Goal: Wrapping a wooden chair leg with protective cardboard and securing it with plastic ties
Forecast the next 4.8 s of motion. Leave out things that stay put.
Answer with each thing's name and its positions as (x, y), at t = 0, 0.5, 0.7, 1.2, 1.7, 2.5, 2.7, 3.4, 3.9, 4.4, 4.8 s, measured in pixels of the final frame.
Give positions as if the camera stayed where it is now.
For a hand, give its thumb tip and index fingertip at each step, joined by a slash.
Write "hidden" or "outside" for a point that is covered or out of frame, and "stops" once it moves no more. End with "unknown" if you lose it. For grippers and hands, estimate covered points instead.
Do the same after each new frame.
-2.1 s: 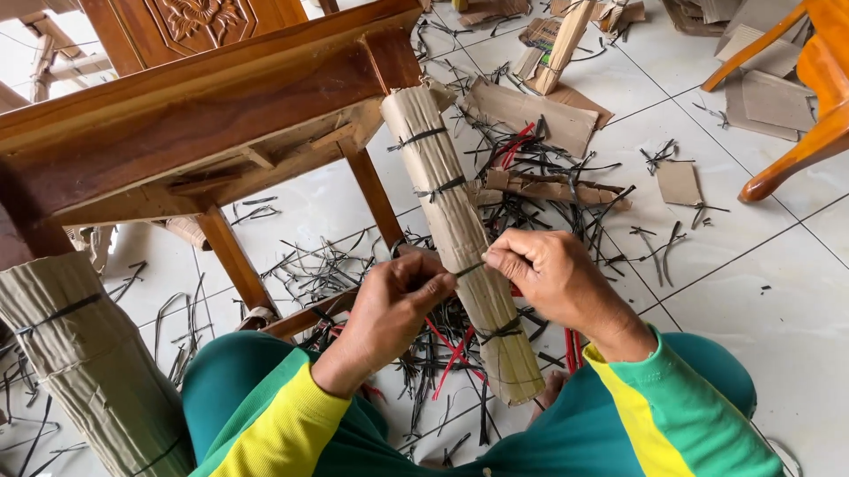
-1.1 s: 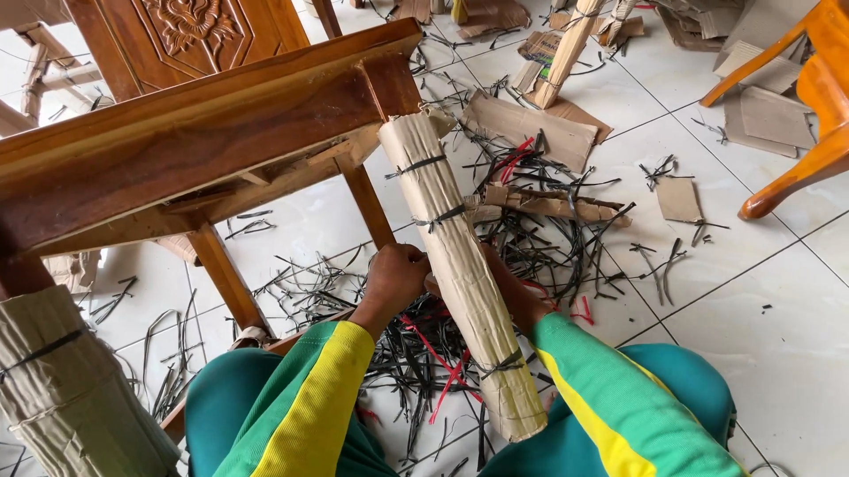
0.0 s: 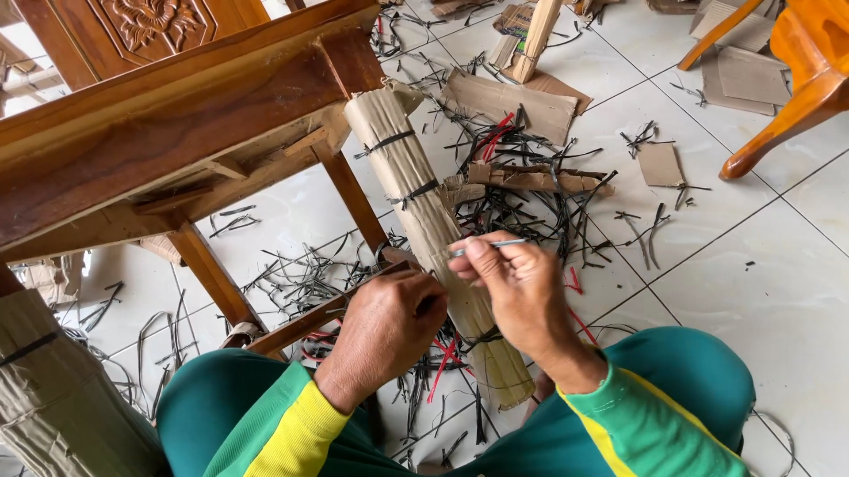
black plastic tie string: (464, 250) (441, 271) (441, 270) (441, 263) (439, 260) (439, 273) (437, 268) (440, 259) (439, 263) (439, 266) (445, 260)
left hand: (442, 301)/(440, 305) (445, 265)/(430, 303) (448, 277)/(435, 304) (423, 283)/(427, 287) (421, 271)/(433, 257) (411, 270)/(408, 280) (417, 252)/(400, 265) (448, 316)/(452, 286) (448, 336)/(468, 326) (433, 335)/(443, 320) (416, 280)/(425, 278)
right hand: (468, 242)/(453, 249) (435, 289)/(445, 296) (433, 295)/(447, 295) (449, 291)/(441, 238) (454, 282)/(451, 259) (432, 313)/(443, 330) (413, 316)/(413, 327) (409, 395)/(402, 387) (495, 304)/(487, 296) (446, 284)/(448, 308) (474, 257)/(465, 266)

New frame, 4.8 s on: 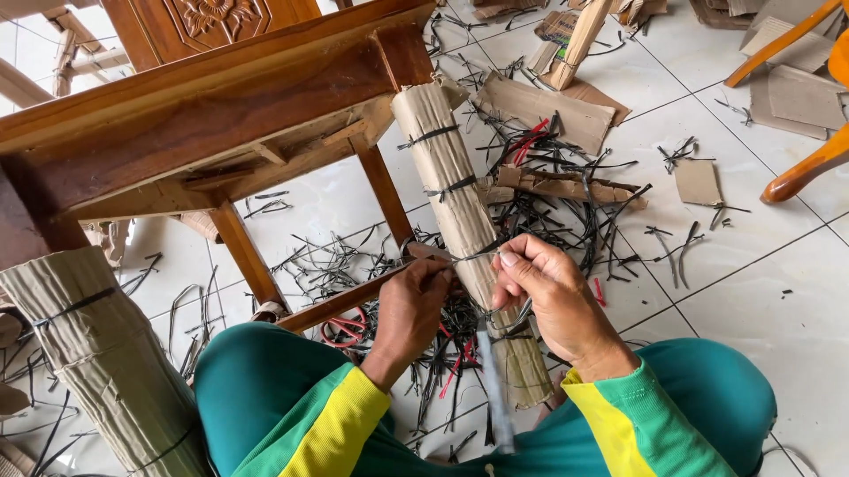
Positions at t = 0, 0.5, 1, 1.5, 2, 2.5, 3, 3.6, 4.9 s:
left hand: (445, 273)/(454, 272) (466, 262)/(471, 268) (457, 239)/(465, 252) (451, 233)/(457, 251) (449, 244)/(456, 262) (449, 250)/(457, 265) (429, 241)/(430, 252) (432, 231)/(440, 248) (460, 225)/(458, 235)
right hand: (507, 254)/(496, 263) (539, 224)/(533, 231) (509, 253)/(496, 278) (551, 208)/(543, 226) (544, 191)/(537, 206) (452, 359)/(444, 369) (470, 349)/(453, 338) (566, 229)/(552, 239) (491, 264)/(480, 225)

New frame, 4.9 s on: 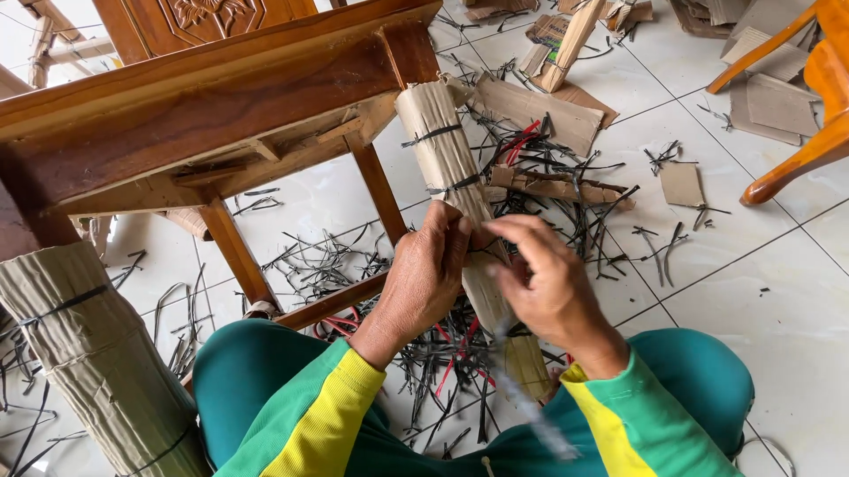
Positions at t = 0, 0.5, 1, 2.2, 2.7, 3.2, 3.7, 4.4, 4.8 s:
left hand: (467, 222)/(464, 233) (452, 229)/(457, 242) (445, 231)/(453, 244) (463, 256)/(468, 255) (464, 251)/(470, 252) (468, 259)/(478, 251) (469, 237)/(476, 235) (463, 252)/(478, 244) (471, 276)/(476, 257)
right hand: (496, 261)/(486, 222) (467, 261)/(483, 238) (473, 265)/(484, 266) (481, 274)/(480, 254) (489, 266)/(494, 249) (490, 257)/(505, 250) (486, 252)/(509, 240) stops

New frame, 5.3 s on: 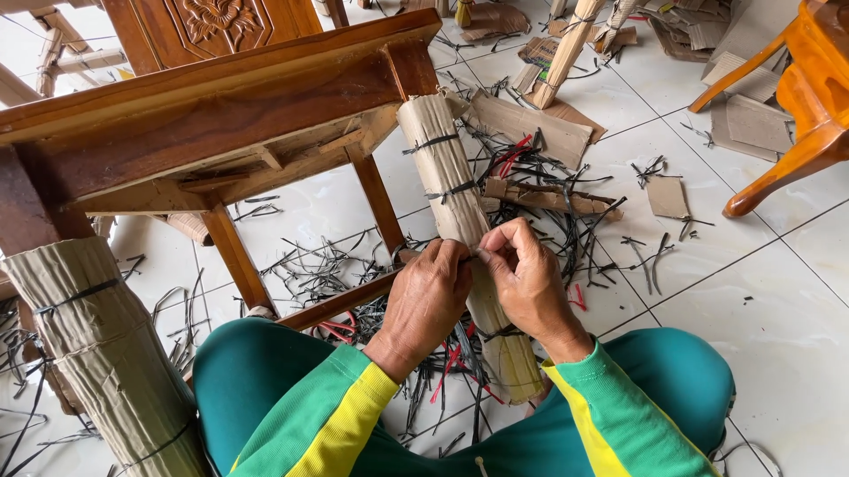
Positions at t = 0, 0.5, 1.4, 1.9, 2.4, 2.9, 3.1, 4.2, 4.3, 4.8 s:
black plastic tie string: (474, 256) (477, 253) (479, 261) (474, 250) (476, 250) (477, 250) (475, 255) (467, 270) stops
left hand: (466, 267)/(461, 261) (471, 254)/(469, 268) (466, 268)/(459, 254) (446, 265)/(446, 242) (447, 272)/(461, 266) (449, 269)/(463, 272) (456, 263)/(466, 265) (443, 279)/(451, 281) (445, 280)/(452, 280) (449, 285)/(451, 286)
right hand: (480, 249)/(492, 249) (497, 259)/(492, 257) (489, 274)/(490, 268) (507, 231)/(499, 238) (447, 268)/(437, 281) (507, 230)/(502, 236) (504, 242)/(491, 256) (451, 329)/(462, 330) (458, 329)/(471, 334) (487, 301)/(471, 286)

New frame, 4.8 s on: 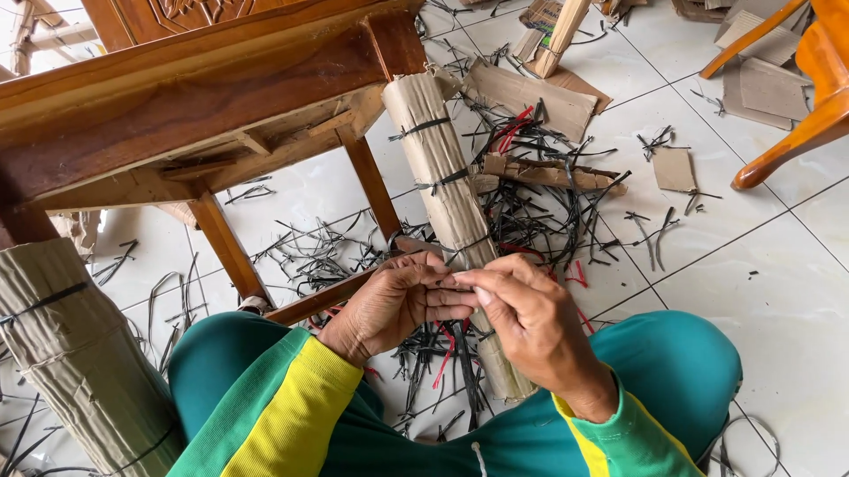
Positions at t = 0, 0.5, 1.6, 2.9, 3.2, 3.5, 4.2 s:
left hand: (441, 273)/(443, 274) (463, 272)/(466, 279) (461, 257)/(461, 265) (445, 263)/(434, 248) (446, 262)/(431, 244) (446, 261)/(429, 242) (432, 251)/(436, 266)
right hand: (480, 290)/(463, 275) (460, 278)/(463, 263) (466, 271)/(466, 280) (470, 257)/(473, 266) (475, 260)/(457, 237) (461, 249)/(457, 251) (487, 218)/(485, 230)

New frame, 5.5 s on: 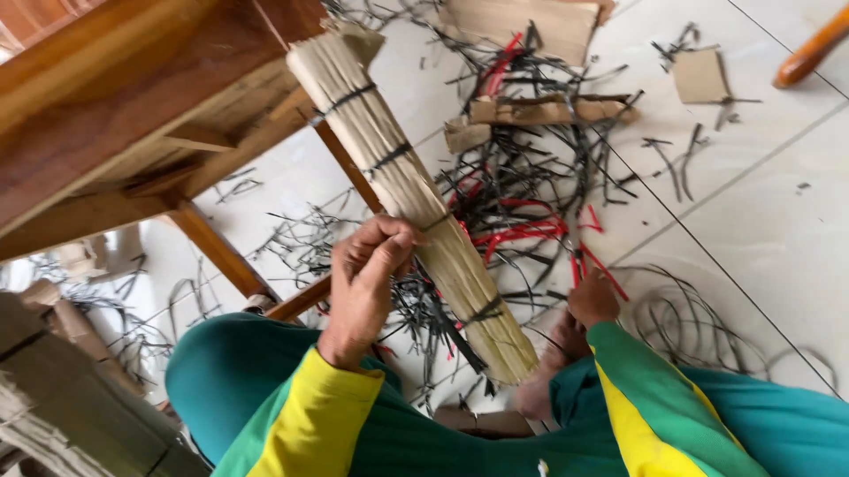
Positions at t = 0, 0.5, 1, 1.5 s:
black plastic tie string: (430, 227) (416, 234) (402, 247) (400, 252)
red-handled cutter: (577, 262) (578, 209) (479, 277) (421, 286)
left hand: (409, 231)/(423, 239) (396, 256)/(398, 250) (382, 268)/(383, 276) (384, 285)/(386, 282)
right hand: (575, 287)/(595, 273) (572, 246)/(570, 239) (533, 336)/(523, 283) (470, 342)/(458, 294)

